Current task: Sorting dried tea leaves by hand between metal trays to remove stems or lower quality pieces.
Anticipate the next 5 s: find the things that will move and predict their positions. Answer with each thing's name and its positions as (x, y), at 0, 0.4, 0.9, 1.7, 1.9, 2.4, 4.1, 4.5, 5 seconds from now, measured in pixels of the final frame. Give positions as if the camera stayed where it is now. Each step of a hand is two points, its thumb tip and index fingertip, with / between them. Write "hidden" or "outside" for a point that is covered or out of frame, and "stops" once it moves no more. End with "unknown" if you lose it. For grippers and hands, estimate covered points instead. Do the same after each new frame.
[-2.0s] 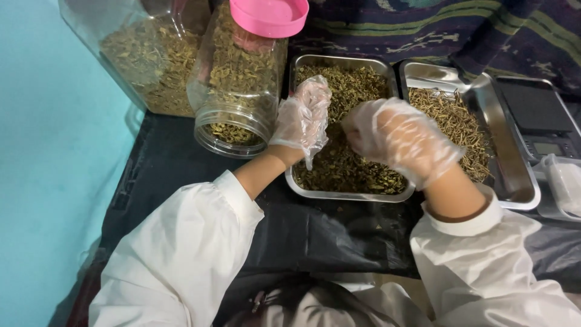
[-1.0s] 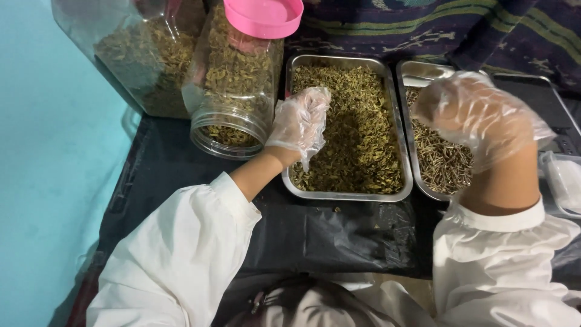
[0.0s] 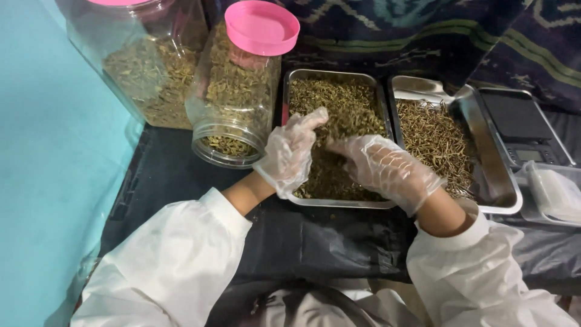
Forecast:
loose dried tea leaves: (338, 132) (340, 130) (331, 143) (338, 140) stops
left hand: (298, 122)/(297, 123) (301, 145)/(312, 114) (276, 115)/(312, 123) (279, 118)/(313, 115) (277, 121)/(308, 116) (285, 129)/(311, 121) (291, 129)/(308, 117) (305, 141)/(309, 116) (308, 148)/(308, 119)
right hand: (341, 163)/(332, 140) (309, 191)/(292, 170) (339, 137)/(331, 129) (369, 106)/(351, 100) (363, 132)/(351, 122) (362, 153)/(364, 150) (430, 85)/(416, 76) (392, 150)/(392, 153) (368, 130)/(356, 129)

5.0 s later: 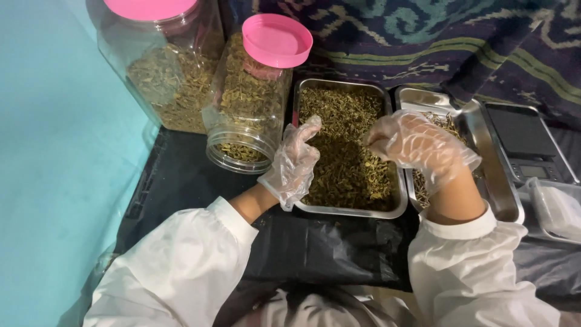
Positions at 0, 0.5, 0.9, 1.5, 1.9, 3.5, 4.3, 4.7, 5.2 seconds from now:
right hand: (377, 137)/(365, 136) (368, 130)/(362, 128) (372, 126)/(368, 128) (376, 139)/(375, 140) (402, 132)/(378, 124) (427, 121)/(407, 115) (360, 136)/(359, 132) (364, 141)/(362, 133) (367, 126)/(358, 128)

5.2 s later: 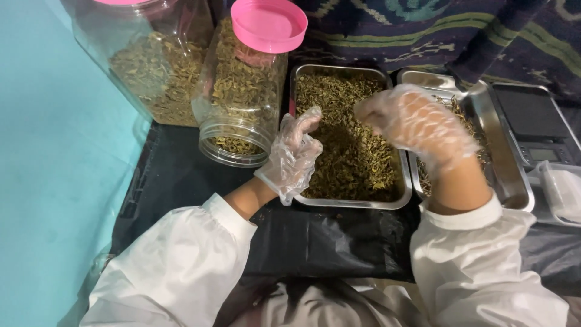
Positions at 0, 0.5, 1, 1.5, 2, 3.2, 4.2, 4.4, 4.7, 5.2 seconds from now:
loose dried tea leaves: (347, 138) (347, 138) (347, 138) (347, 138) (342, 140) (343, 124) (345, 138) stops
left hand: (320, 146)/(320, 118) (318, 145)/(318, 117) (319, 145)/(319, 116) (320, 147)/(317, 114) (323, 147)/(318, 114) (308, 150)/(306, 111) (311, 144)/(308, 108) (311, 143)/(308, 108) (312, 145)/(311, 113) (315, 149)/(314, 115)
right hand: (366, 116)/(357, 119) (438, 117)/(435, 120) (443, 105)/(448, 119) (359, 129)/(357, 119) (347, 141)/(346, 139) (319, 159)/(325, 152) (391, 109)/(369, 95) (394, 107)/(369, 104) (391, 109)/(372, 113) (367, 128)/(356, 124)

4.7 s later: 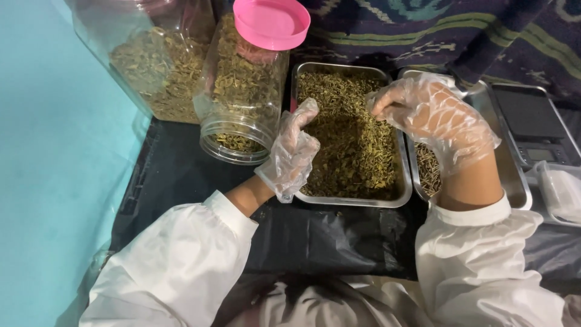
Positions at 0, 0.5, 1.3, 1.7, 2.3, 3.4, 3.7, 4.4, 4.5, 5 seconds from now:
loose dried tea leaves: (347, 136) (347, 136) (348, 137) (346, 141) (348, 138) (348, 138) (348, 138) (342, 140) (336, 142) (343, 138)
left hand: (315, 143)/(314, 110) (317, 147)/(316, 113) (320, 147)/(315, 108) (321, 153)/(312, 111) (321, 150)/(316, 112) (318, 144)/(317, 113) (318, 146)/(317, 114) (320, 144)/(313, 106) (317, 144)/(310, 106) (313, 137)/(313, 107)
right hand: (394, 107)/(375, 112) (370, 127)/(359, 122) (357, 131)/(355, 129) (356, 139)/(350, 132) (366, 126)/(362, 123) (445, 105)/(461, 110) (386, 131)/(368, 123) (348, 137)/(329, 112) (333, 152)/(313, 123) (352, 123)/(339, 112)

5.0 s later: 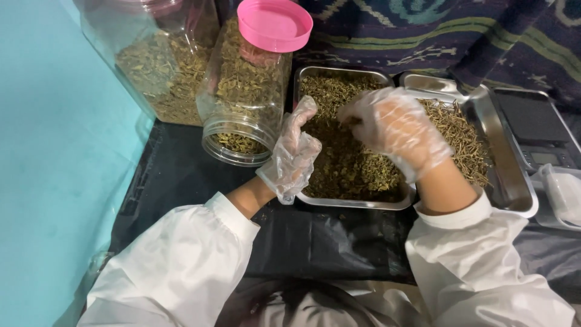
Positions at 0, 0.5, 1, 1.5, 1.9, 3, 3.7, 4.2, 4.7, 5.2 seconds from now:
left hand: (316, 137)/(315, 108) (303, 120)/(307, 134) (320, 146)/(316, 110) stops
right hand: (354, 124)/(342, 114) (379, 123)/(368, 107) (354, 137)/(343, 119) (356, 132)/(332, 117) (387, 136)/(376, 130) (378, 142)/(371, 139) (375, 108)/(365, 99) (371, 105)/(357, 99) (369, 104)/(358, 96) (350, 130)/(344, 121)

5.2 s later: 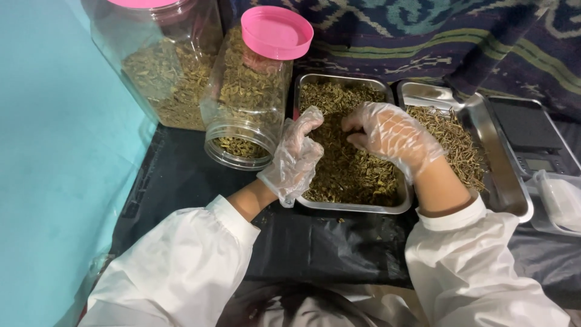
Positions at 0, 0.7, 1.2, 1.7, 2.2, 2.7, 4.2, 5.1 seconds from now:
right hand: (349, 136)/(343, 127) (360, 132)/(353, 126) (359, 130)/(357, 124) (354, 132)/(352, 127) (330, 146)/(323, 129) (360, 113)/(344, 104) (356, 123)/(352, 122) (347, 131)/(333, 128)

